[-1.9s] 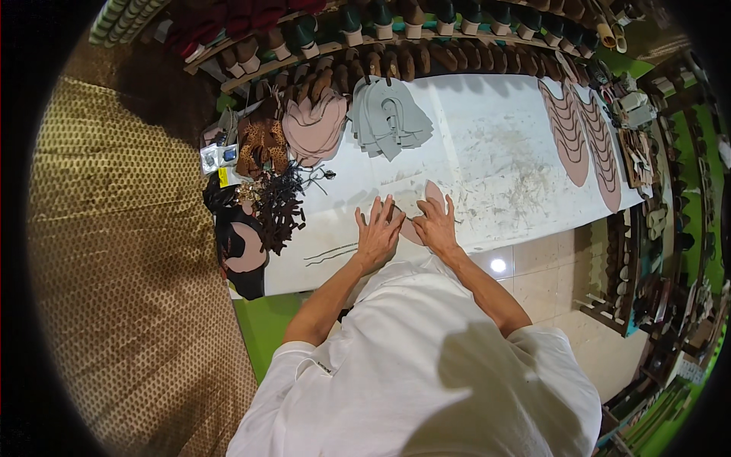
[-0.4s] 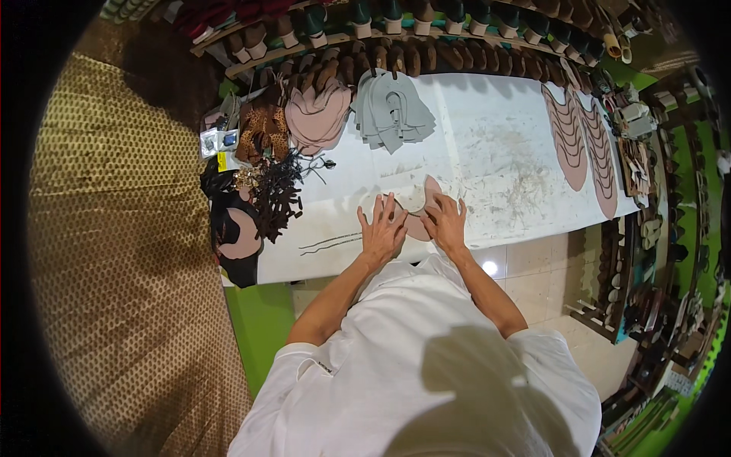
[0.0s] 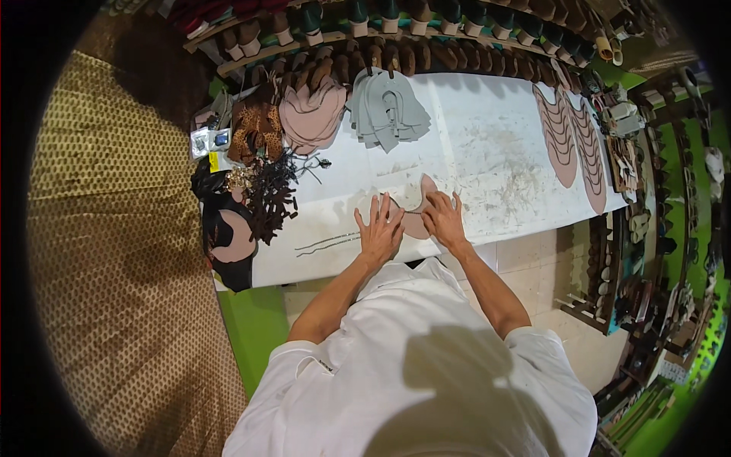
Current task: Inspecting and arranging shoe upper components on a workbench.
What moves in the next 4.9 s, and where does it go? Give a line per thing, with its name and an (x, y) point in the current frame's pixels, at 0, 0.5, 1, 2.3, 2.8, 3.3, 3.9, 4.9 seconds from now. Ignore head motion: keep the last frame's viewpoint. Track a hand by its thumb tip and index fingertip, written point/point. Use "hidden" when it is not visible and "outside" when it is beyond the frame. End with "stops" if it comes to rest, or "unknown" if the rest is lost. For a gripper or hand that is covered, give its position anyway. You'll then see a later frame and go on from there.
left hand: (402, 228)/(403, 211) (399, 228)/(401, 212) (397, 234)/(403, 211) (410, 229)/(406, 213) (409, 230)/(407, 211) (409, 228)/(412, 209) (413, 233)/(416, 211) (415, 231)/(419, 209)
right hand: (424, 215)/(427, 214) (421, 210)/(425, 207) (423, 208)/(424, 205) (434, 206)/(436, 204) (432, 199)/(433, 196) (429, 197)/(430, 194) (435, 198)/(434, 195) (429, 191)/(426, 190)

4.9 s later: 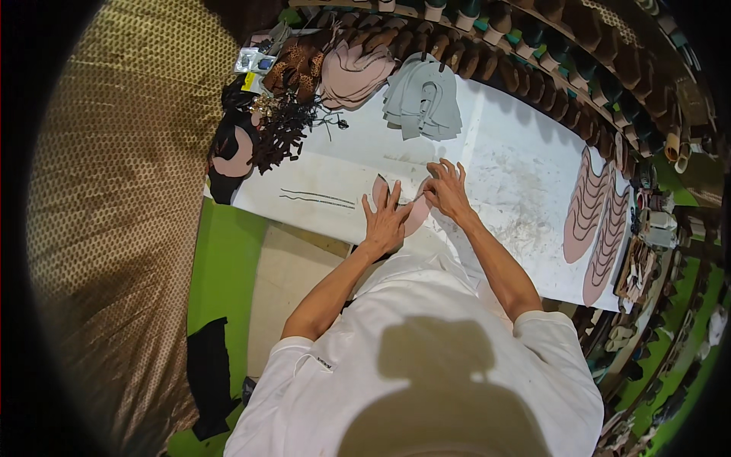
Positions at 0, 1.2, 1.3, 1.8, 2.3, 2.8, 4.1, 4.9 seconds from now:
thin black trim strip: (409, 203) (413, 199) (414, 199) (415, 196) (419, 191) (419, 189) stops
left hand: (398, 225)/(411, 207) (399, 225)/(414, 203) (400, 224)/(415, 203) (401, 224)/(417, 200) (404, 219)/(418, 196) (405, 218)/(418, 197) (413, 215)/(419, 193) unknown

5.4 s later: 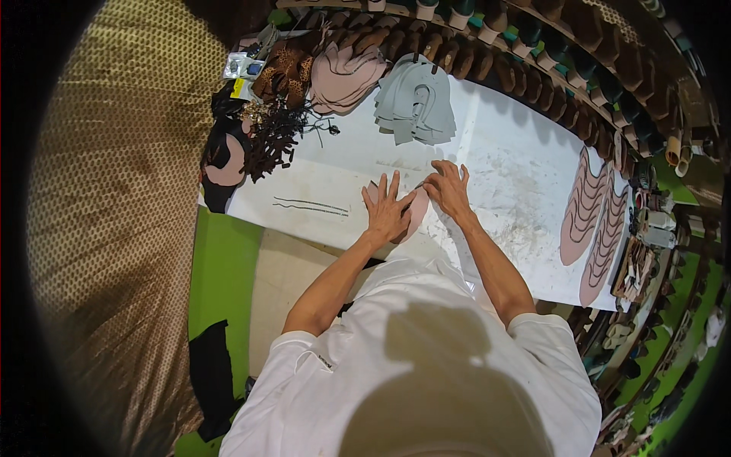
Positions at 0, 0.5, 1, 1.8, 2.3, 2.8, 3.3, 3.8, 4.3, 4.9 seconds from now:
pink U-shaped shoe upper: (416, 217) (416, 217) (417, 216) (415, 217) (417, 216) (415, 218) (398, 225) stops
thin black trim strip: (417, 189) (417, 187) (418, 186) (416, 187) (418, 185) (416, 189) (397, 211) stops
right hand: (427, 186)/(429, 184) (426, 184)/(429, 180) (428, 185)/(427, 182) (427, 183)/(431, 180) (430, 180)/(430, 176) (428, 192)/(422, 183) (421, 207)/(414, 194) (408, 225)/(399, 213) (422, 214)/(434, 198) (424, 201)/(427, 201)

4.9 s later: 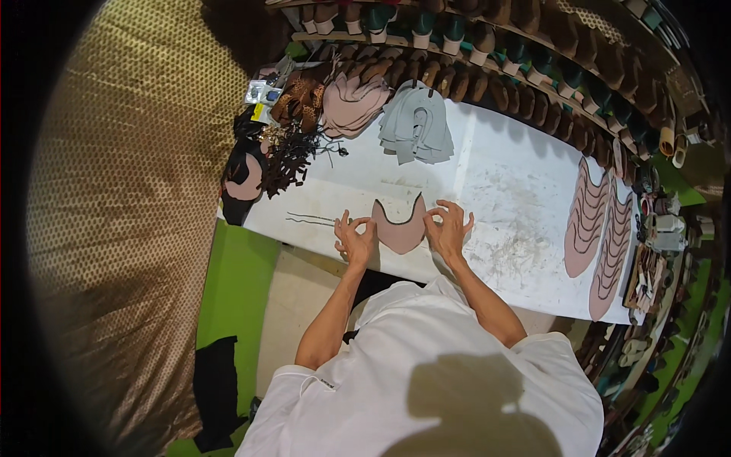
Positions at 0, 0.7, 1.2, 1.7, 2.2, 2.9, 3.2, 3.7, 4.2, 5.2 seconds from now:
pink U-shaped shoe upper: (400, 235) (445, 273) (522, 325) (568, 294) (570, 276) stops
thin black trim strip: (399, 223) (443, 261) (524, 315) (571, 284) (573, 264) stops
left hand: (374, 224)/(371, 224) (412, 261)/(407, 257) (495, 306)/(489, 299) (545, 268)/(542, 264) (542, 246)/(537, 244) (540, 245)/(535, 235) (518, 255)/(510, 242) (414, 288)/(400, 277) (352, 302)/(338, 293) (303, 259)/(293, 251)
right hand: (426, 218)/(430, 218) (466, 252)/(469, 250) (540, 307)/(541, 304) (582, 280)/(582, 279) (582, 260)/(582, 259) (582, 261)/(583, 257) (560, 257)/(562, 251) (469, 268)/(471, 260) (407, 252)/(407, 245) (345, 123)/(350, 121)

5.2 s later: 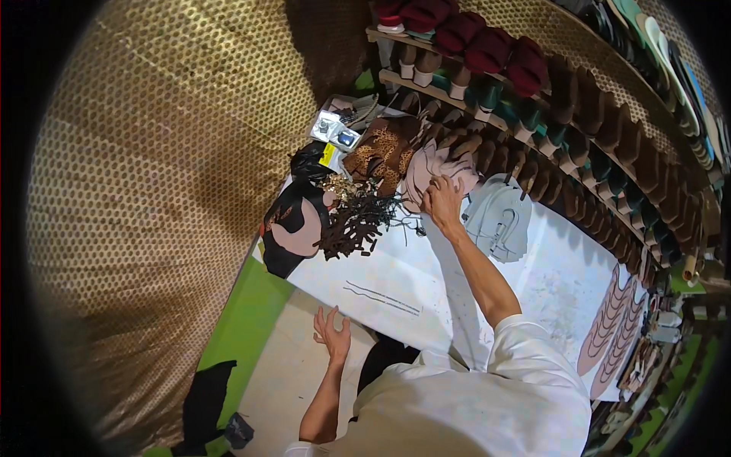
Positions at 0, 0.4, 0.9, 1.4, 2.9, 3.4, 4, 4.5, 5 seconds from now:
pink U-shaped shoe upper: (434, 177) (438, 185) (436, 183) (447, 172) (454, 326) (456, 328) (459, 327) (460, 325) (459, 333)
thin black trim strip: hidden hidden hidden hidden (459, 316) (462, 317) (518, 298) (558, 275) (458, 317)
left hand: (348, 322)/(337, 310) (351, 300)/(343, 286) (410, 260)/(412, 242) (429, 226)/(432, 204) (429, 315)/(437, 307) (440, 323)/(441, 311) (440, 324)/(442, 311) (438, 324)/(443, 312) (451, 331)/(459, 310)
right hand: (424, 193)/(429, 192) (452, 188)/(456, 184) (449, 191)/(449, 188) (457, 153)/(458, 150) (466, 327)/(471, 323) (477, 308)/(480, 308) (542, 291)/(538, 290) (557, 278)/(552, 277) (461, 321)/(459, 315)

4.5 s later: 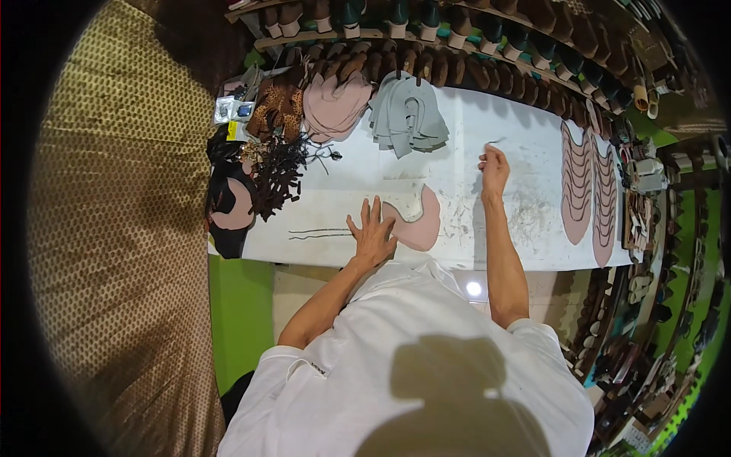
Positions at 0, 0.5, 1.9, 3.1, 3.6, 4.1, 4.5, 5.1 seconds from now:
thin black trim strip: (493, 144) (406, 222) (416, 228) (400, 223) (398, 219) (401, 217) (398, 214) (392, 204)
left hand: (395, 239)/(394, 226) (407, 239)/(407, 216) (406, 231)/(406, 230) (381, 225)/(385, 212) (388, 224)/(392, 212) (398, 224)/(391, 218) (393, 219)/(390, 215) (382, 218)/(384, 204)
right hand: (493, 147)/(489, 148) (408, 222)/(406, 220) (428, 229)/(424, 225) (404, 231)/(405, 224) (401, 221)/(403, 215) (405, 221)/(408, 215) (404, 220)/(406, 211) (398, 209)/(400, 206)

